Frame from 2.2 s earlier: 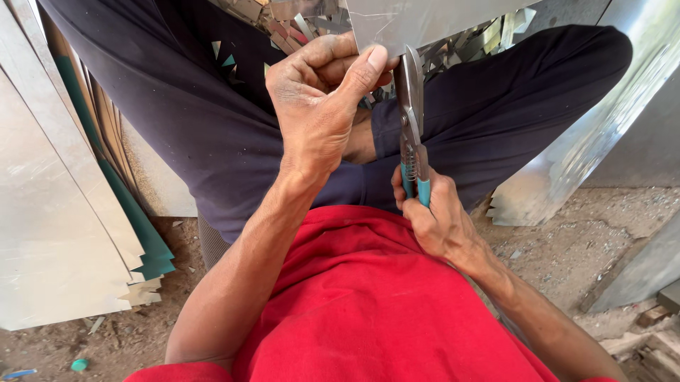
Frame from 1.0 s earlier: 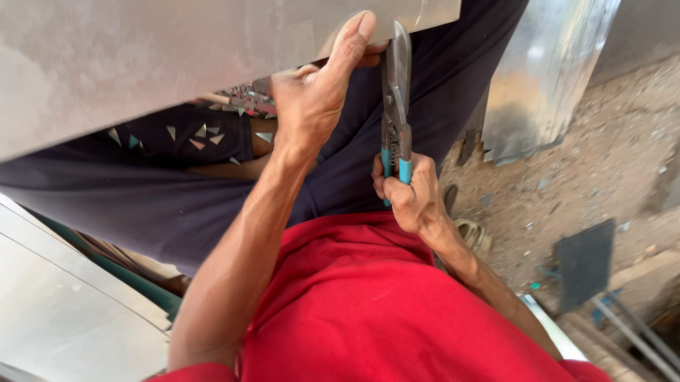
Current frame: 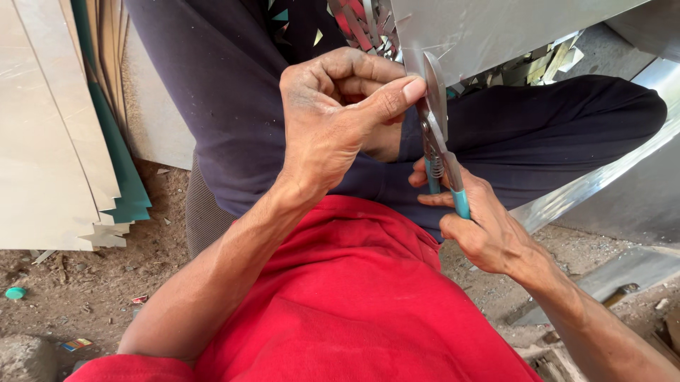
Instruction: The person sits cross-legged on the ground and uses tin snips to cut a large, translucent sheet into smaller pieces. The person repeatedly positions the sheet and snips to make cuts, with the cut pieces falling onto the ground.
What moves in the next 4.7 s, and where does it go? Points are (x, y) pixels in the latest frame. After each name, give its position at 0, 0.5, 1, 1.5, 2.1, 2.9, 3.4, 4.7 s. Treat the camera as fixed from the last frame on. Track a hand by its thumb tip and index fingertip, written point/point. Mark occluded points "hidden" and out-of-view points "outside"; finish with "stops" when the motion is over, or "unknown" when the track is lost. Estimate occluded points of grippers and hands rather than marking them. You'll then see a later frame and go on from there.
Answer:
tin snips with teal handles: (437, 140) (436, 130) (430, 135) (485, 170) (532, 176) (514, 172) (508, 163) (490, 162)
large silver metal sheet: (494, 30) (511, 25) (553, 21) outside (581, 1) outside (608, 2) (517, 25)
left hand: (413, 84)/(406, 75) (413, 98)/(406, 94) (398, 64)/(392, 46) (538, 80)/(527, 80) (562, 139)/(550, 126) (590, 117)/(574, 105) (598, 116)/(586, 102) (461, 102)/(435, 48)
right hand: (452, 223)/(419, 167) (452, 208)/(431, 184) (454, 211)/(450, 206) (450, 220)/(443, 185) (485, 224)/(485, 189) (476, 234)/(467, 191) (474, 213)/(457, 201) (500, 232)/(476, 190)

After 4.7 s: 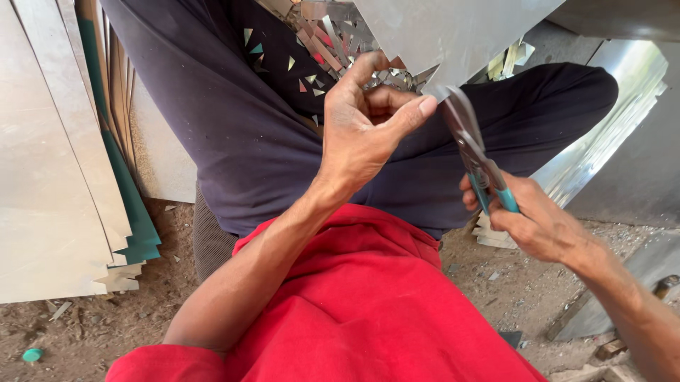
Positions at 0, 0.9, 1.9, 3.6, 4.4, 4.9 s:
tin snips with teal handles: (474, 154) (430, 139) (368, 153) (459, 151) (417, 156) (424, 163)
large silver metal sheet: (452, 32) hidden (54, 167) stops
large silver metal sheet: hidden hidden outside hidden (482, 42) (462, 59)
right hand: (494, 217)/(467, 182) (425, 204)/(408, 192) (380, 211)/(366, 207) (460, 200)/(455, 199) (413, 225)/(396, 201) (424, 221)/(409, 206)

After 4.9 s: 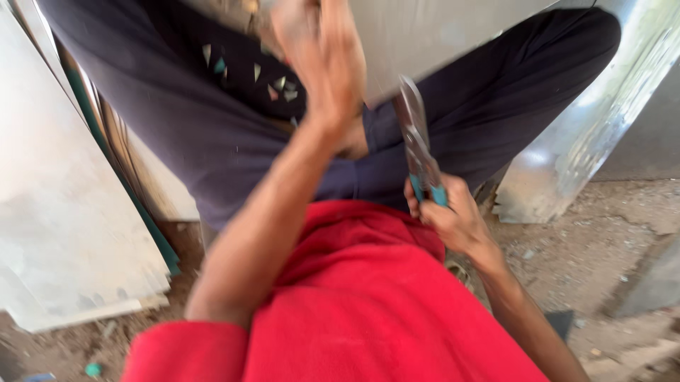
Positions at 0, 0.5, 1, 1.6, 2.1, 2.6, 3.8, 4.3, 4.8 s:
tin snips with teal handles: (418, 149) (466, 127) (442, 146) (362, 151) (363, 142) (365, 133) (458, 105) (436, 137) (425, 112)
large silver metal sheet: (436, 34) (307, 1) (330, 7) (382, 24) (376, 28) (382, 24) outside outside outside
left hand: (330, 5)/(344, 29) (475, 47)/(473, 32) (434, 30)/(433, 22) (292, 119)/(288, 115) (283, 127)/(286, 124) (306, 131)/(304, 129) (475, 37)/(470, 21) (427, 13)/(425, 4) (442, 41)/(438, 27)
right hand: (427, 207)/(410, 194) (443, 193)/(429, 168) (433, 209)/(420, 204) (395, 223)/(355, 180) (393, 206)/(377, 194) (392, 191)/(387, 186) (424, 170)/(411, 139) (424, 200)/(405, 169) (407, 190)/(391, 153)

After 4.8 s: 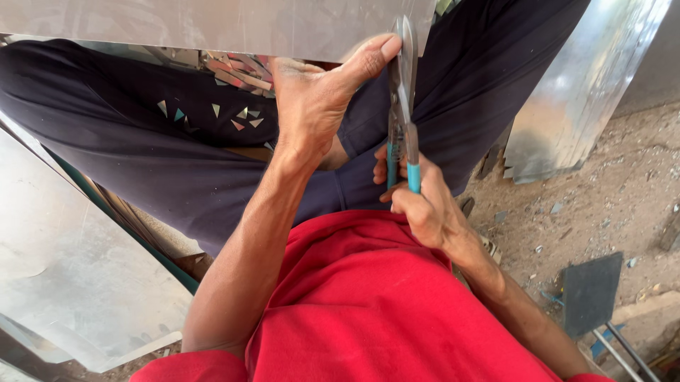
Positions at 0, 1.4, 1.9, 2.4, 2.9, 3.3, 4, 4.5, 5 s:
tin snips with teal handles: (402, 115) (459, 89) (475, 126) (387, 147) (276, 138) (289, 136) (429, 125) (422, 120) (410, 143)
large silver metal sheet: (223, 25) (320, 38) (316, 43) (173, 18) (180, 62) (206, 70) (277, 36) (270, 50) (203, 54)
left hand: (387, 50)/(383, 34) (356, 93)/(330, 59) (354, 75)/(316, 32) (84, 121)/(71, 93) (154, 135)/(126, 103) (122, 89)/(156, 125) (409, 56)/(409, 41) (401, 62)/(401, 50) (369, 55)/(352, 58)
right hand: (401, 198)/(379, 162) (512, 145)/(492, 125) (522, 160)/(528, 154) (415, 196)/(407, 189) (320, 204)/(301, 190) (335, 189)/(329, 191) (412, 200)/(397, 148) (407, 184)/(397, 175) (414, 191)/(410, 186)

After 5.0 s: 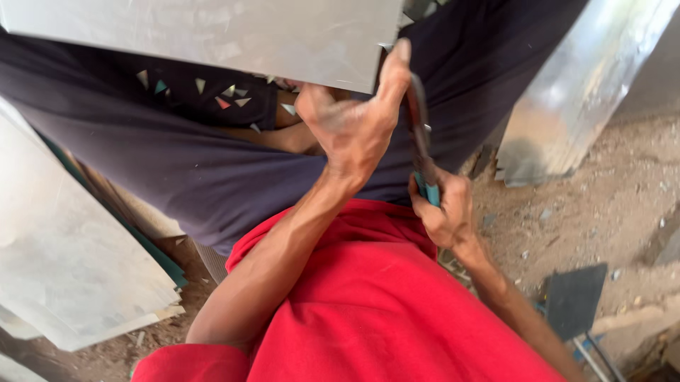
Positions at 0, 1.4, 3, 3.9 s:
tin snips with teal handles: (422, 143) (407, 176) (402, 155) (363, 156)
large silver metal sheet: (223, 34) (277, 51) hidden (436, 26)
left hand: (399, 51)/(380, 52) (273, 72)/(267, 68) unknown
right hand: (422, 192)/(418, 186) (432, 228)/(403, 199) (437, 210)/(423, 213) (404, 210)/(391, 203)

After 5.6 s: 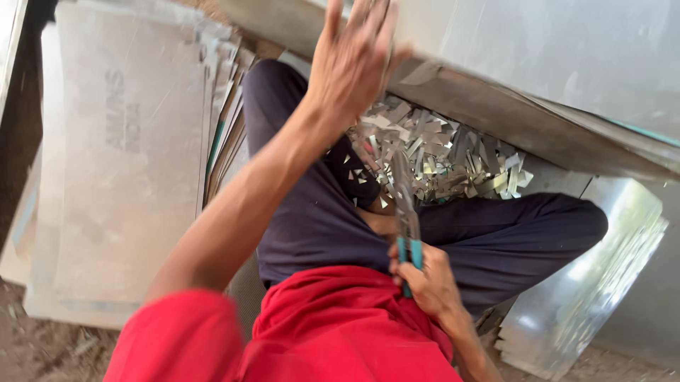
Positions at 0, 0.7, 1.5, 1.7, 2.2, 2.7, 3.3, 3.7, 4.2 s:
tin snips with teal handles: (407, 218) (423, 201) (468, 212) (481, 225) (480, 220) (482, 216) (461, 236) (423, 203) (439, 198)
large silver metal sheet: (552, 53) (495, 104) (422, 99) (447, 113) (451, 120) (434, 126) (430, 131) (423, 134) (432, 130)
left hand: (412, 61)/(390, 17) (403, 135)/(405, 125) (433, 135)/(435, 149) (493, 159)/(489, 160) (495, 167)/(491, 163) (490, 177)/(486, 173) (435, 153)/(416, 137) (385, 160)/(363, 123) (390, 162)/(370, 125)
right hand: (403, 262)/(394, 255) (425, 257)/(407, 233) (459, 265)/(449, 239) (458, 271)/(445, 234) (459, 261)/(451, 233) (454, 250)/(444, 236) (464, 272)/(453, 269) (450, 259)/(417, 226) (460, 241)/(449, 239)

